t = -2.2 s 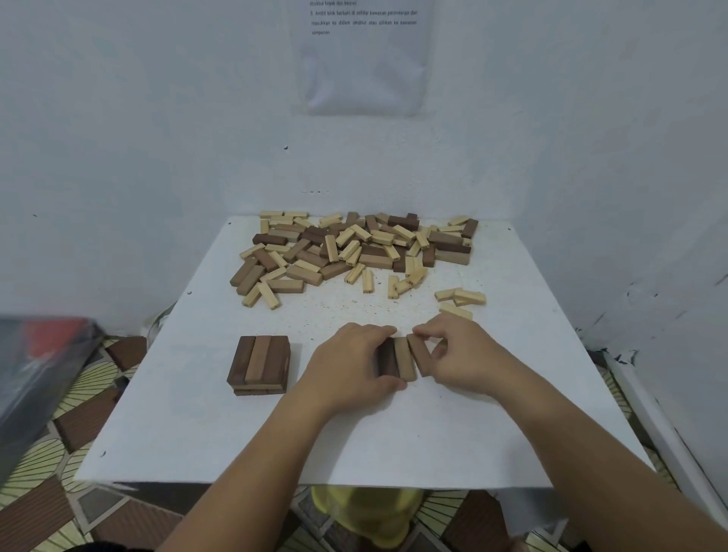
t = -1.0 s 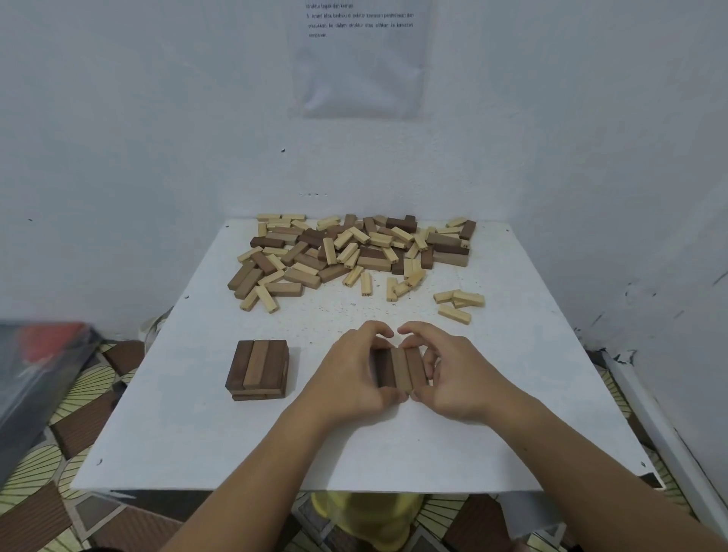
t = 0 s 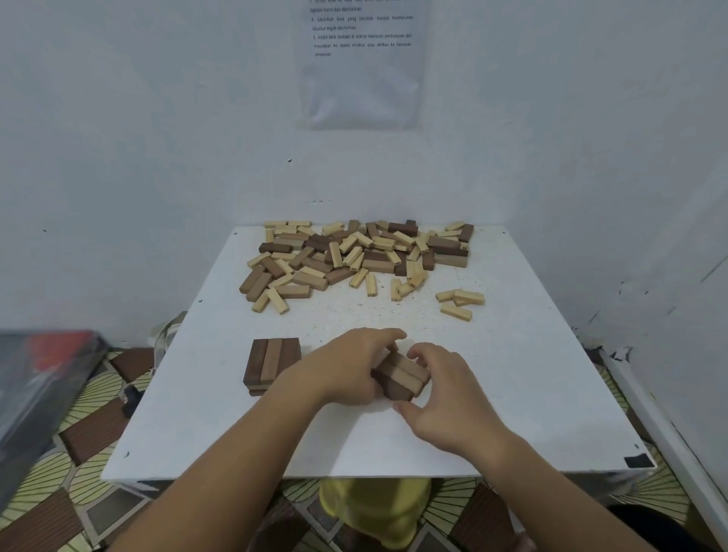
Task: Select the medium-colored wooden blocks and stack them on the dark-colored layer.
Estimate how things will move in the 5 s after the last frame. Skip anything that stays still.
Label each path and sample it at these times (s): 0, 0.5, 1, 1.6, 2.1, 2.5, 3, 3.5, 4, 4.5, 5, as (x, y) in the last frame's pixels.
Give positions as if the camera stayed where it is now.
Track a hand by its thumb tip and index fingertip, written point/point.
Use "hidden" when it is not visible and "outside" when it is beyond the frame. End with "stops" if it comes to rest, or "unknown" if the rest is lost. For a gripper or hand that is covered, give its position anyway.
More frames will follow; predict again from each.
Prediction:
dark brown wooden block: (394, 388) (401, 401) (408, 401) (402, 403) (399, 401) (400, 402) (402, 405) (405, 402) (405, 401) (400, 401) (390, 404)
medium brown wooden block: (408, 365) (394, 373) (405, 370) (402, 371) (395, 372) (395, 373) (392, 372) (398, 370) (401, 371) (394, 370) (392, 370)
left hand: (378, 385)/(403, 329) (399, 396)/(373, 343) (377, 328)/(373, 313) (391, 353)/(390, 328) (387, 413)/(376, 384) (388, 409)/(378, 384) (403, 418)/(383, 349) (398, 367)/(383, 332) (375, 332)/(374, 318) (384, 373)/(381, 333) (377, 407)/(372, 371)
right hand: (394, 401)/(405, 357) (408, 412)/(399, 348) (416, 333)/(409, 320) (418, 354)/(409, 321) (411, 405)/(399, 369) (409, 410)/(398, 352) (423, 354)/(410, 339) (416, 350)/(403, 335) (415, 340)/(403, 327) (422, 370)/(411, 338) (409, 388)/(400, 344)

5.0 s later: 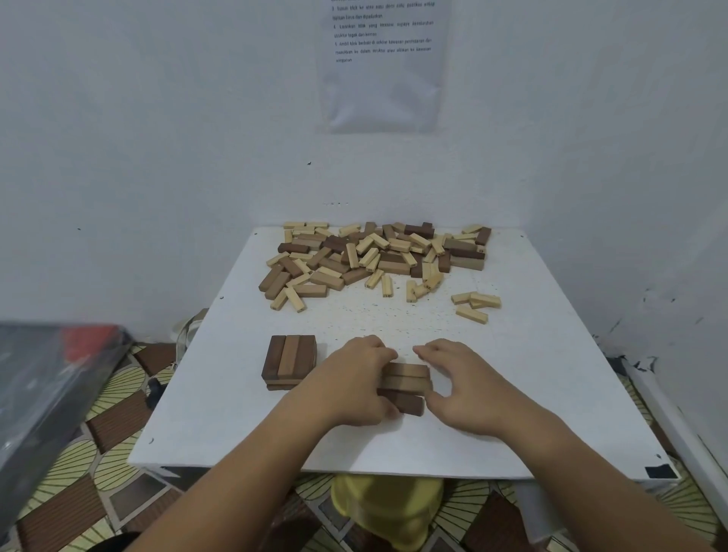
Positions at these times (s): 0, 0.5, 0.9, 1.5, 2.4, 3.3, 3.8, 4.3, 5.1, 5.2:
left hand: (391, 405)/(387, 370) (372, 396)/(392, 349) (393, 400)/(397, 336) (381, 332)/(389, 322) (399, 414)/(395, 372) (399, 402)/(399, 365) (401, 402)/(399, 364) (392, 429)/(372, 352) (377, 415)/(377, 353) (376, 416)/(377, 353)
right hand: (423, 388)/(414, 344) (435, 391)/(416, 345) (441, 385)/(423, 338) (426, 332)/(417, 320) (416, 413)/(414, 345) (419, 406)/(415, 348) (418, 406)/(412, 351) (405, 431)/(441, 353) (395, 423)/(431, 355) (396, 423)/(430, 355)

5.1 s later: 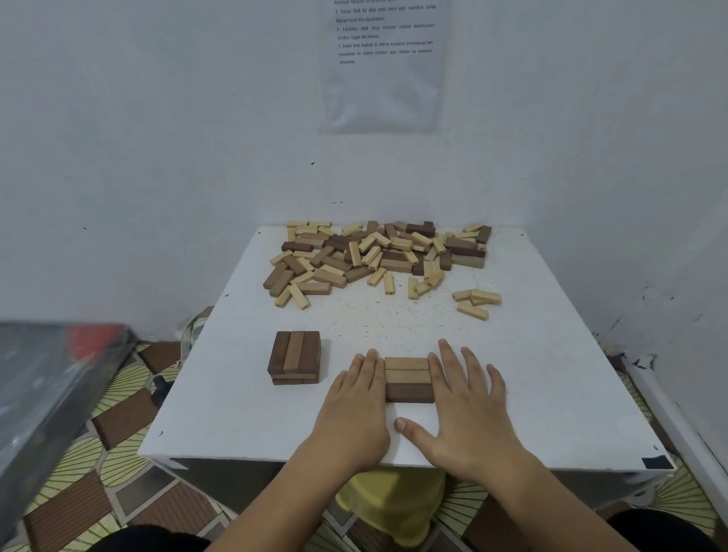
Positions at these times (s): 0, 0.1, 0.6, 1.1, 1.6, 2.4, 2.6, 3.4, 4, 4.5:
dark brown wooden block: (409, 393) (410, 393) (409, 392) (412, 391) (386, 363) (290, 354) stops
tan wooden block: (408, 377) (409, 377) (408, 377) (410, 377) (385, 347) (291, 342) stops
medium brown wooden block: (407, 363) (407, 363) (407, 363) (408, 363) (383, 333) (289, 330) stops
left hand: (381, 408)/(380, 349) (379, 410)/(380, 349) (379, 385)/(385, 323) (400, 394)/(393, 375) (378, 377)/(376, 335) (280, 363)/(288, 325) (281, 364)/(290, 324) (282, 364)/(292, 324) stops
right hand: (398, 415)/(432, 350) (399, 416)/(432, 350) (426, 399)/(445, 336) (416, 393)/(410, 352) (397, 375)/(392, 320) (301, 363)/(299, 329) (301, 364)/(300, 333) (300, 365)/(299, 334) (301, 365)/(298, 327) (302, 367)/(298, 324)

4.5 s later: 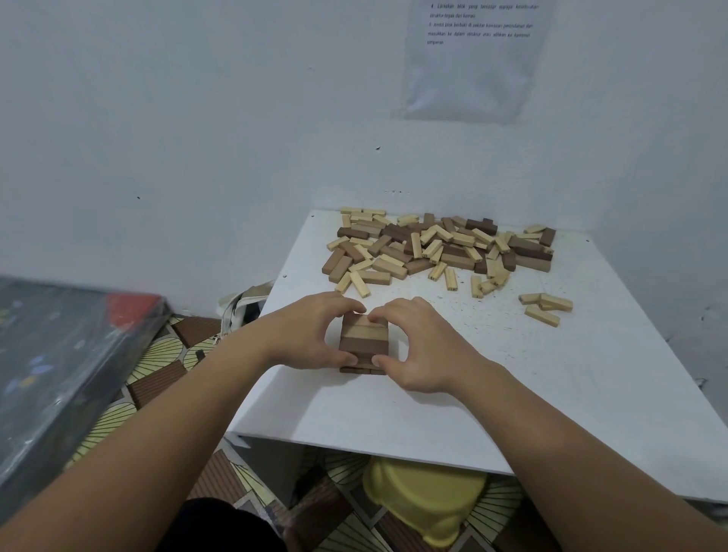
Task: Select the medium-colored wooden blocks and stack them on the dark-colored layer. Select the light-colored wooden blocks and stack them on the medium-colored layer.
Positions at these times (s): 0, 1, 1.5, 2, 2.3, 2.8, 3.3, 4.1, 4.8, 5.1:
medium brown wooden block: (374, 278) hidden hidden (419, 286) (467, 325) (463, 348) (459, 372) (462, 388) stops
medium brown wooden block: (389, 269) (397, 271) (397, 276) (433, 281) (478, 311) (463, 366) (471, 384) (478, 390) stops
medium brown wooden block: (419, 266) (417, 266) (421, 278) (488, 302) (506, 325) (508, 381) (509, 379) (497, 390) stops
left hand: (352, 357)/(363, 307) (371, 270)/(380, 266) (379, 278)/(391, 264) (420, 287)/(429, 275) (472, 324)/(470, 311) (491, 370)/(455, 360) (462, 399)/(483, 340) (480, 409)/(481, 343) (491, 411)/(476, 339) (451, 375)/(465, 337)
right hand: (376, 357)/(370, 312) (433, 277)/(419, 257) (420, 279)/(417, 267) (475, 294)/(477, 302) (502, 322)/(504, 323) (517, 382)/(504, 369) (508, 406)/(496, 351) (499, 413)/(495, 345) (504, 407)/(506, 338) (459, 413)/(490, 381)

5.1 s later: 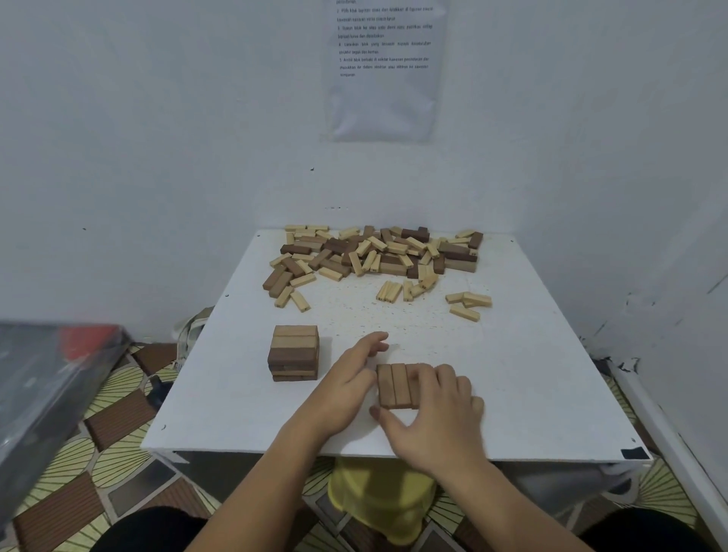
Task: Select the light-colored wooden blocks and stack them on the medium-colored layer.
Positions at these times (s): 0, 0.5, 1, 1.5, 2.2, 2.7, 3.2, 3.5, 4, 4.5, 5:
medium brown wooden block: (386, 386) (406, 399) (410, 399) (406, 401) stops
medium brown wooden block: (415, 384) (404, 370) (409, 370) (405, 370) stops
left hand: (370, 374)/(386, 338) (374, 366)/(386, 349) (373, 324)/(394, 320) (374, 323)/(389, 318) (378, 416)/(365, 355) (379, 414)/(370, 354) (379, 414)/(371, 353) (370, 419)/(368, 351) (391, 402)/(391, 373) (394, 403)/(397, 330) (395, 407)/(398, 341)
right hand: (378, 407)/(410, 376) (422, 407)/(399, 375) (424, 339)/(424, 325) (430, 346)/(425, 324) (393, 424)/(426, 350) (389, 418)/(423, 351) (385, 416)/(423, 351) (399, 420)/(445, 349) (412, 403)/(409, 349) (412, 403)/(408, 356) (411, 402)/(407, 357)

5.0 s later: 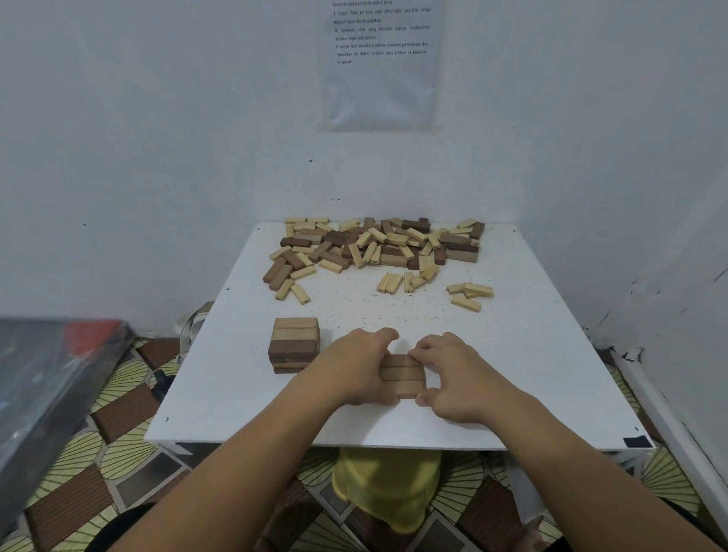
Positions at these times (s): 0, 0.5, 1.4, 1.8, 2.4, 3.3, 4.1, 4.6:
medium brown wooden block: (404, 389) (332, 325) (291, 341) stops
medium brown wooden block: (403, 373) (332, 309) (292, 327) stops
medium brown wooden block: (402, 360) (332, 296) (291, 315) stops
left hand: (396, 398)/(398, 332) (321, 338)/(328, 275) (280, 346)/(287, 307) (281, 347)/(290, 306) (279, 349)/(288, 311) (279, 346)/(289, 303) (283, 353)/(295, 294) (249, 285)/(280, 286)
right hand: (412, 393)/(407, 348) (347, 338)/(345, 303) (304, 349)/(298, 319) (307, 348)/(299, 318) (302, 350)/(296, 320) (303, 351)/(297, 316) (303, 353)/(298, 314) (326, 287)/(326, 282)

